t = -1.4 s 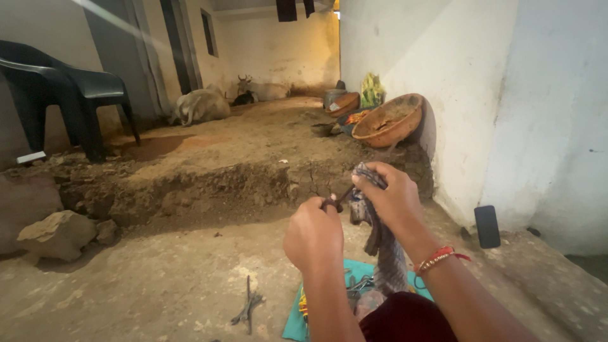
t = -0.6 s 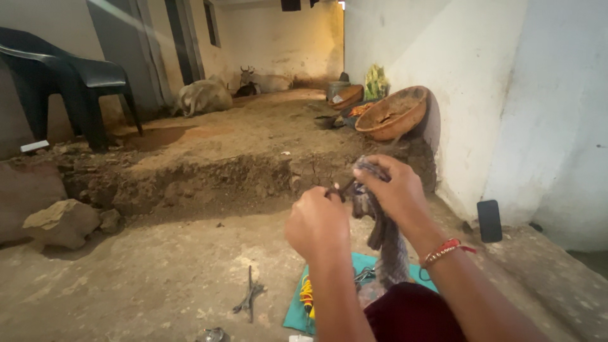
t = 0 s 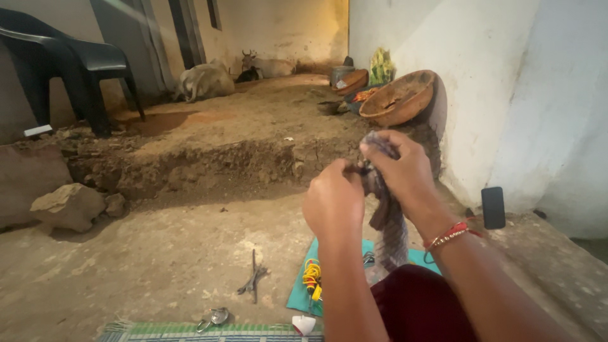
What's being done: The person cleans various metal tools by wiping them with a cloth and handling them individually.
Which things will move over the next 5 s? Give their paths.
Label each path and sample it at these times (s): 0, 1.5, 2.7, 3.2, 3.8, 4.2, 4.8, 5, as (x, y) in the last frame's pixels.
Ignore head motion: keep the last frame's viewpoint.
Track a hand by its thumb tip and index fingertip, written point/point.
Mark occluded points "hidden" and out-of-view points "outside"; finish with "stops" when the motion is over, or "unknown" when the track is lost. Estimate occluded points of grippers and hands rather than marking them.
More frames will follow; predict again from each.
long dark metal rod: (357, 169) (344, 166) (341, 168) (333, 168) (339, 166) (339, 176) stops
left hand: (352, 171)/(349, 168) (340, 167)/(335, 174) (334, 169)/(329, 167) (334, 169)/(327, 175) (339, 167)/(335, 174) (341, 175)/(339, 176) (341, 176)/(339, 176) (339, 174)/(334, 173)
right hand: (365, 149)/(369, 144) (354, 161)/(356, 148) (354, 156)/(359, 148) (346, 164)/(348, 154) (370, 140)/(378, 130) (362, 149)/(371, 138) (361, 150)/(370, 138) (352, 165)/(354, 153)

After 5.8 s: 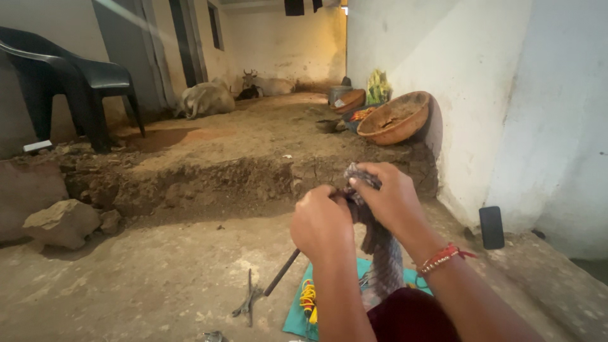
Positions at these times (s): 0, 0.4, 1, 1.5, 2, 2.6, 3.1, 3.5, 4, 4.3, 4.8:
long dark metal rod: (333, 200) (338, 202) (322, 211) (323, 218) (326, 220) (326, 230) (332, 232) (363, 195) (372, 186) (362, 188) (342, 223)
grey checked cloth: (378, 234) (391, 223) (379, 231) (383, 228) (387, 223) (388, 231) (393, 240) (393, 232) (399, 217) (398, 224) (389, 233)
left hand: (337, 194)/(334, 195) (344, 201)/(338, 198) (337, 195)/(335, 193) (342, 193)/(339, 188) (350, 190)/(348, 191) (351, 191)/(349, 195) (358, 188)/(351, 192) (370, 193)/(359, 191) (380, 182)/(373, 184) (372, 180)/(367, 180) (359, 184)/(350, 179)
right hand: (354, 182)/(362, 167) (384, 162)/(394, 154) (352, 181)/(358, 166) (361, 176)/(369, 164) (372, 166)/(384, 155) (368, 170)/(378, 158) (364, 181)/(370, 167) (377, 183)/(377, 172) (385, 179)/(387, 164) (385, 179)/(384, 165) (369, 179)/(365, 164)

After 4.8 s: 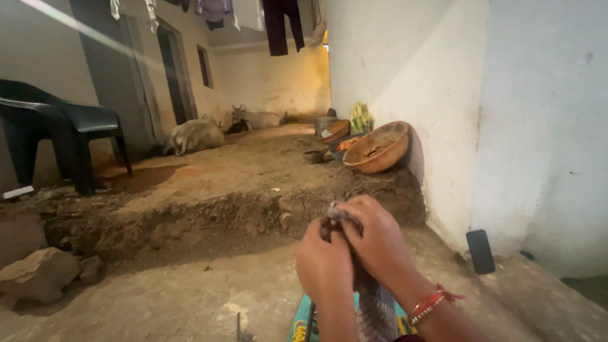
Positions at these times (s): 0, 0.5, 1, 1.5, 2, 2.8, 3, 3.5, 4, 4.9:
long dark metal rod: (320, 271) (319, 272) (329, 269) (321, 268) (319, 271) (313, 271) (317, 271) (314, 279) (325, 277) (345, 213)
grey checked cloth: (367, 280) (371, 280) (379, 273) (377, 273) (375, 269) (370, 270) (371, 272) (368, 276) (374, 273) (375, 277)
left hand: (336, 230)/(328, 223) (338, 229)/(331, 224) (351, 239)/(347, 231) (345, 239)/(336, 230) (351, 236)/(344, 238) (336, 231)/(329, 227) (338, 230)/(331, 228) (332, 227)/(324, 224) (345, 218)/(342, 220) (344, 203)/(347, 231)
right hand: (344, 224)/(340, 209) (349, 226)/(346, 210) (376, 207)/(379, 194) (370, 210)/(373, 198) (373, 205)/(383, 198) (354, 214)/(359, 202) (352, 211)/(359, 199) (340, 222)/(346, 208) (354, 213)/(357, 199) (354, 218)/(358, 207)

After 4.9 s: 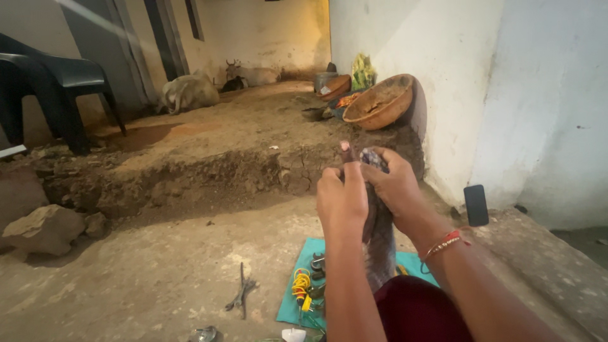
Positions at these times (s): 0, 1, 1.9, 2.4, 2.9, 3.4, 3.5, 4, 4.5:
long dark metal rod: (350, 160) (352, 156) (345, 170) (354, 167) (358, 162) (339, 168) (324, 174) (333, 172) (345, 174)
grey checked cloth: (378, 223) (381, 222) (369, 227) (373, 221) (371, 220) (370, 222) (365, 226) (375, 225) (374, 222)
left hand: (349, 149)/(351, 179) (336, 172)/(345, 171) (333, 175)/(344, 174) (341, 176)/(353, 170) (340, 179)/(352, 176) (330, 176)/(328, 179) (323, 177)/(321, 181) (327, 175)/(325, 178) (333, 172)/(332, 179)
right hand: (359, 165)/(363, 155) (356, 178)/(341, 151) (354, 170)/(344, 157) (373, 161)/(369, 148) (375, 158)/(375, 144) (351, 165)/(348, 153) (340, 169)/(335, 163) (344, 169)/(345, 158) (355, 156)/(358, 148)

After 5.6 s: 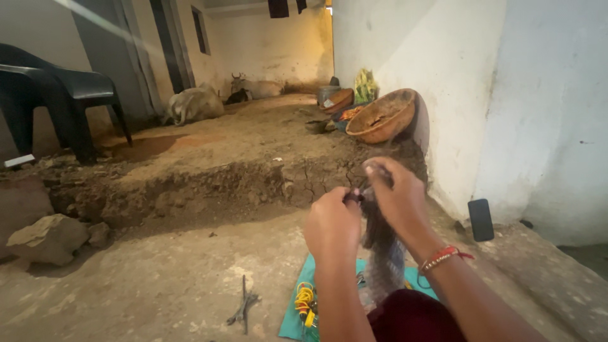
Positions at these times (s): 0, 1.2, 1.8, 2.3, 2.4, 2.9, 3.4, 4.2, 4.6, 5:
long dark metal rod: (359, 189) (368, 192) (360, 190) (351, 190) (348, 190) (341, 194) (341, 197) (335, 197) (344, 199) (338, 202)
left hand: (352, 197)/(348, 198) (362, 202)/(366, 215) (350, 200)/(352, 211) (347, 198)/(346, 206) (344, 195)/(341, 206) (337, 195)/(332, 207) (341, 197)/(333, 203) (336, 195)/(331, 198) (342, 200)/(337, 202) (341, 198)/(336, 198)
right hand: (371, 169)/(371, 161) (377, 165)/(379, 160) (367, 170)/(368, 161) (359, 171)/(362, 161) (359, 172)/(363, 162) (350, 181)/(350, 170) (357, 177)/(359, 168) (350, 185)/(351, 177) (369, 171)/(373, 165) (359, 175)/(360, 168)

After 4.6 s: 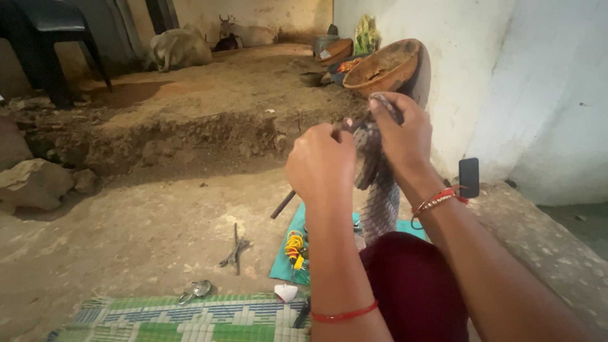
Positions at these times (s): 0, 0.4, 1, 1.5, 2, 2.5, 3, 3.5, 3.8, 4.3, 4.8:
long dark metal rod: (342, 132) (336, 135) (330, 140) (353, 148) (446, 158) (468, 166) (465, 166) (461, 165) stops
grey checked cloth: (379, 171) (375, 173) (380, 176) (406, 167) (519, 184) (543, 210) (553, 217) (548, 222) (545, 217) (552, 215) (544, 214)
left hand: (342, 131)/(335, 135) (341, 129)/(334, 130) (340, 131)/(333, 136) (371, 133)/(363, 136) (487, 136)/(488, 143) (516, 146)/(518, 155) (514, 152)/(518, 157) (510, 156)/(516, 157) (520, 142)/(516, 150) (526, 141)/(516, 152) (527, 145)/(514, 152)
right hand: (372, 102)/(375, 97) (361, 105)/(362, 99) (353, 115)/(358, 106) (415, 95)/(424, 90) (551, 91)/(545, 91) (576, 124)/(566, 121) (581, 131)/(574, 130) (576, 130)/(567, 123) (560, 125)/(549, 120) (572, 121)/(559, 116) (569, 124)/(554, 121)

